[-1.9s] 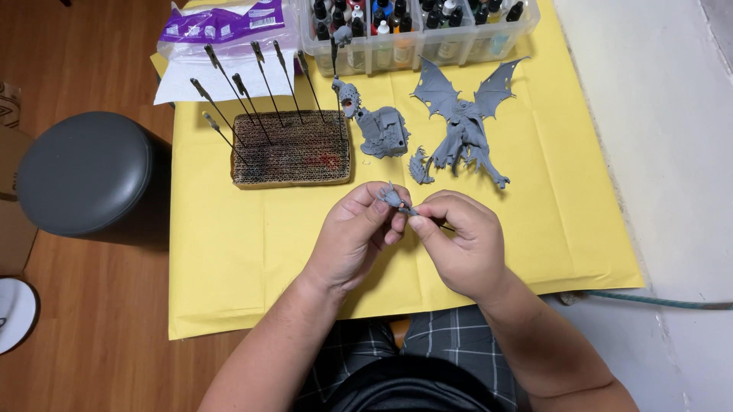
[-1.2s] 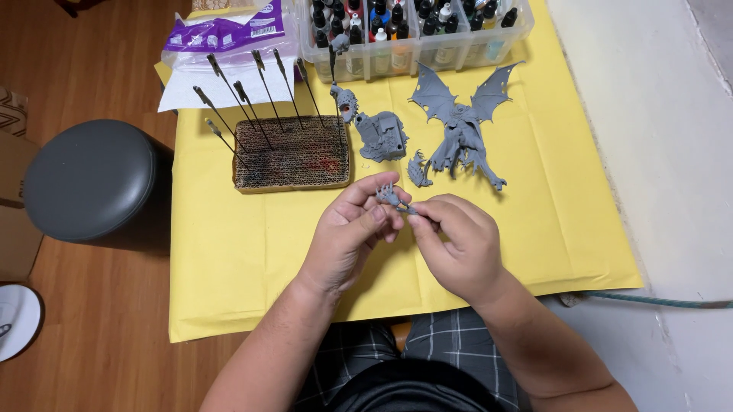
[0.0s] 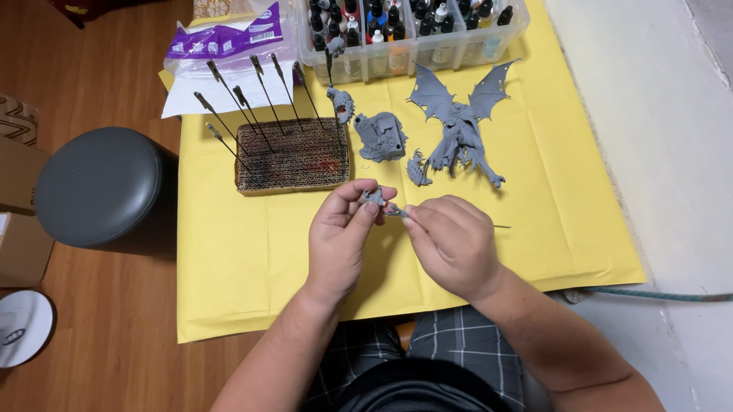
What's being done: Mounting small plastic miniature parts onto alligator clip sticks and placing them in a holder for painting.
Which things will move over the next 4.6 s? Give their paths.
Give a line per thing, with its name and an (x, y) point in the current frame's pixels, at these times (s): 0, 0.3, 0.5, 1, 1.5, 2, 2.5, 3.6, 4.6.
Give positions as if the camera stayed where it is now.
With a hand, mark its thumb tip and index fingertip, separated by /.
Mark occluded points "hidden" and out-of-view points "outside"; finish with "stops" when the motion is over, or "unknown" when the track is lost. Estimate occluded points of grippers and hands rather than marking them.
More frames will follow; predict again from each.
grey clawed miniature arm: (373, 198) (382, 206) (384, 210) (385, 211) (392, 211) (438, 169) (441, 173) (290, 88) (312, 93)
alligator clip stick: (401, 213) (406, 218) (405, 219) (405, 219) (408, 218) (422, 202) (411, 213) (313, 115) (324, 125)
left hand: (374, 204)/(373, 182) (381, 215)/(378, 193) (384, 216)/(380, 198) (387, 216)/(386, 200) (396, 216)/(392, 203) (413, 213)/(410, 183) (395, 230)/(397, 222) (318, 129)/(320, 129) (310, 126)/(309, 112)
right hand: (411, 214)/(407, 214) (410, 219)/(408, 218) (409, 221)/(408, 219) (407, 221)/(407, 221) (408, 218)/(408, 219) (427, 186)/(426, 179) (434, 185)/(434, 179) (386, 213)/(384, 203) (386, 214)/(381, 207)

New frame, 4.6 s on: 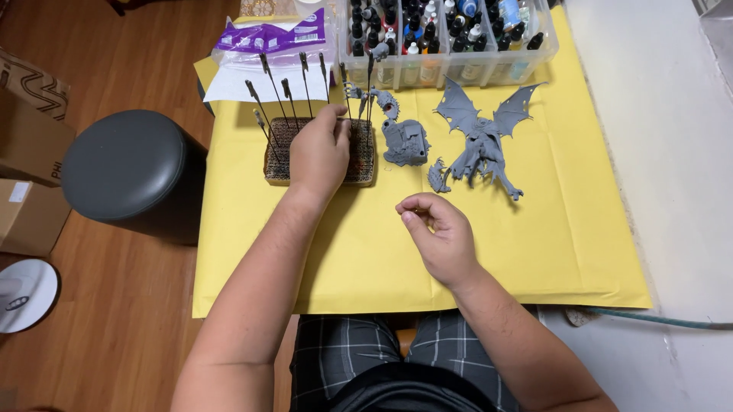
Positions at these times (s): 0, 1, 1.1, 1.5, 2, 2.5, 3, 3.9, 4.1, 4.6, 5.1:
alligator clip stick: (347, 97) (381, 213) (380, 214) (329, 225) stops
grey spiky miniature limb: (438, 180) (438, 180) (438, 180) (440, 179) (433, 184) (427, 192) (421, 195) (433, 198) stops
small grey miniature claw: (439, 164) (439, 164) (439, 164) (441, 164) (435, 168) (443, 188) (437, 191) (445, 191) stops
left hand: (342, 124)/(342, 111) (337, 240)/(338, 243) (333, 238)/(336, 240) (427, 195)/(420, 180) (431, 201)/(420, 173) (420, 202)/(429, 178) (429, 201)/(434, 183) (436, 201)/(436, 186) (435, 201)/(434, 182) stops
right hand: (405, 214)/(402, 207) (454, 206)/(443, 203) (468, 212)/(458, 210) (481, 219)/(477, 218) (481, 221)/(476, 220) (435, 196)/(439, 175) (442, 205)/(446, 193) (444, 209)/(450, 195) (446, 211)/(446, 195) (447, 211)/(444, 196) (444, 205)/(443, 201)

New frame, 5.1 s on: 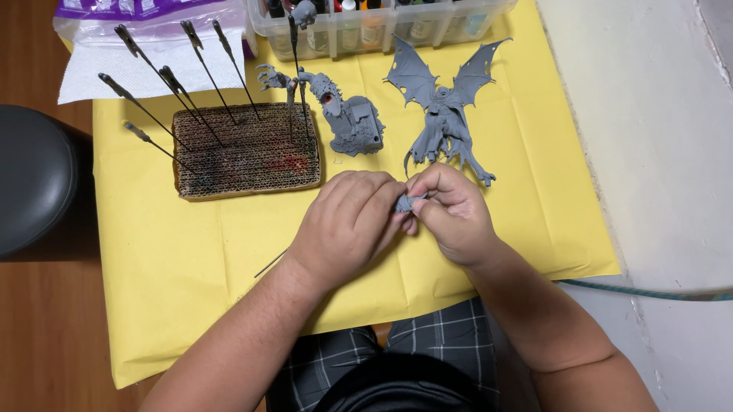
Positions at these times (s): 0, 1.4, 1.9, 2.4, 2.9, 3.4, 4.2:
grey spiky miniature limb: (403, 204) (400, 203) (390, 191) (384, 184) (379, 177) stops
small grey miniature claw: (418, 199) (415, 200) (423, 190) (408, 198) (405, 199) (407, 195) (402, 203)
left hand: (405, 212)/(402, 184) (398, 209)/(395, 190) (390, 203)/(384, 181) (384, 199)/(386, 181) (391, 194)/(388, 197) (355, 172)/(349, 178) (366, 181)/(358, 183)
right hand: (413, 204)/(411, 200) (413, 202)/(411, 198) (430, 191)/(423, 184) (408, 200)/(409, 194) (404, 196)/(402, 196) (412, 193)/(404, 189) (407, 204)/(405, 195)

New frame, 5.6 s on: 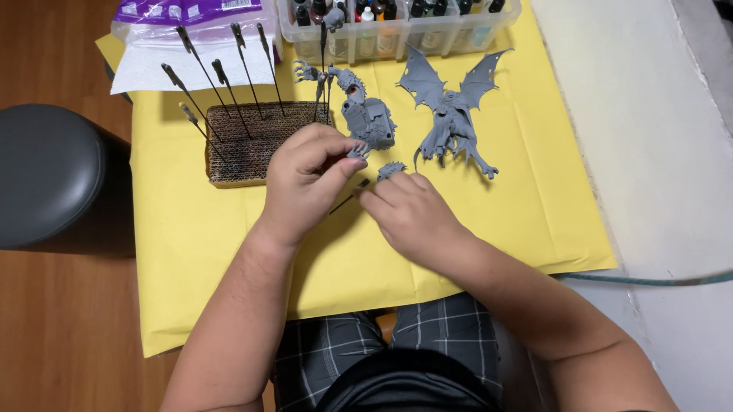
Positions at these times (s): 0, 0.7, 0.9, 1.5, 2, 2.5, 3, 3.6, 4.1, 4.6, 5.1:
alligator clip stick: (346, 200) (391, 211) (398, 210) (413, 200) (411, 181) (392, 184) (418, 205) (424, 228) (434, 249) (460, 221) (329, 159)
small grey miniature claw: (359, 151) (368, 158) (369, 159) (379, 195) (369, 158) (370, 159) (374, 188) (400, 212) (429, 205) (503, 182) (334, 124)
left hand: (362, 157)/(359, 144) (366, 161)/(369, 150) (369, 165)/(370, 152) (382, 216)/(379, 215) (369, 171)/(373, 158) (371, 169)/(374, 157) (382, 192)/(390, 184) (407, 220)/(412, 218) (429, 221)/(433, 192) (437, 240)/(442, 231) (335, 193)/(341, 191)
right hand: (371, 202)/(362, 199) (392, 227)/(395, 223) (403, 220)/(402, 205) (418, 206)/(420, 203) (422, 183)/(409, 192) (400, 187)/(393, 193) (420, 205)/(401, 205) (423, 225)/(411, 226) (444, 217)/(425, 220) (488, 195)/(466, 194) (409, 183)/(396, 169)

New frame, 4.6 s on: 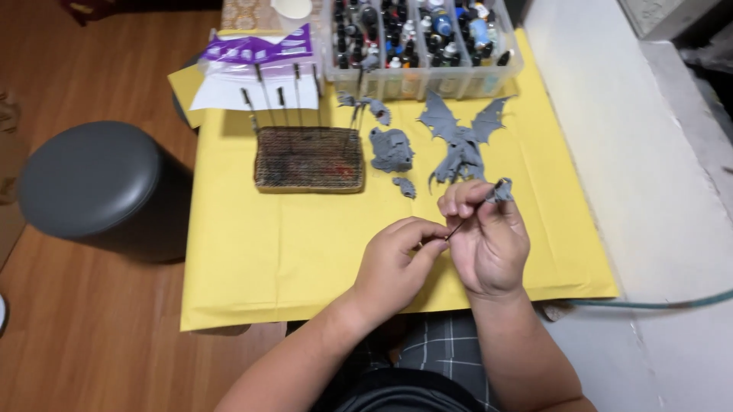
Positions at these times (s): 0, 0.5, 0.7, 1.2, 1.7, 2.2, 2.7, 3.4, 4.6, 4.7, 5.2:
grey clawed miniature arm: (348, 100) (348, 100) (348, 100) (336, 106) (379, 114) (372, 125) (367, 123) (354, 132) (352, 128) stops
alligator clip stick: (350, 129) (350, 129) (350, 129) (343, 131) (371, 143) (367, 152) (364, 150) (358, 154) (357, 152) (359, 150) (360, 147)
alligator clip stick: (464, 221) (360, 166) (322, 145) (312, 143) (319, 119) (321, 121) (319, 118) (335, 99) (331, 109) stops
small grey miniature claw: (500, 191) (368, 138) (321, 119) (299, 113) (312, 93) (310, 91) (307, 87) (340, 71) (335, 81) stops
left hand: (445, 239)/(449, 233) (362, 194)/(367, 192) (319, 159)/(323, 156) (316, 156)/(318, 157) (322, 134)/(326, 134) (323, 133)/(326, 133) (320, 132)/(325, 133) (335, 119)/(336, 117) (336, 132)/(330, 126) (336, 141)/(328, 129) (335, 178)/(329, 161)
right hand: (487, 200)/(469, 198) (423, 193)/(413, 181) (371, 176)/(368, 157) (340, 139)/(336, 146) (363, 151)/(353, 161) (359, 159)/(357, 179) (355, 158)/(354, 178) (353, 161)/(363, 185) (351, 163)/(353, 174) (352, 166)/(352, 169) (375, 169)/(372, 164)

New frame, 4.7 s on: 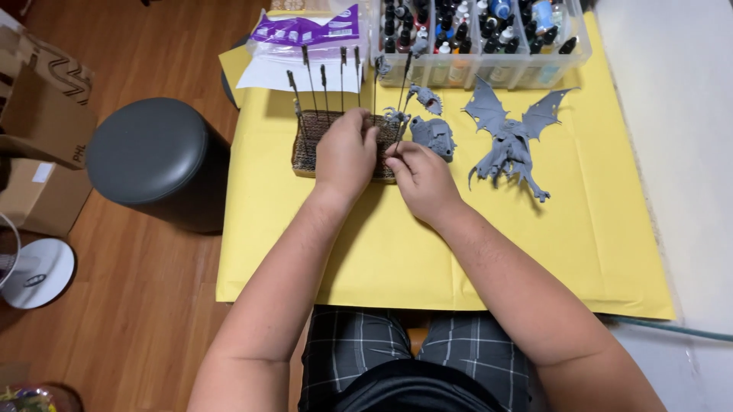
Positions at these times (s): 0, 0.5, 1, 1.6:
left hand: (375, 129)/(368, 116) (372, 167)/(367, 149) (371, 180)/(368, 157) (394, 186)/(394, 179)
right hand: (390, 156)/(390, 159) (414, 160)/(410, 155) (536, 158)/(532, 153) (536, 239)/(531, 238)

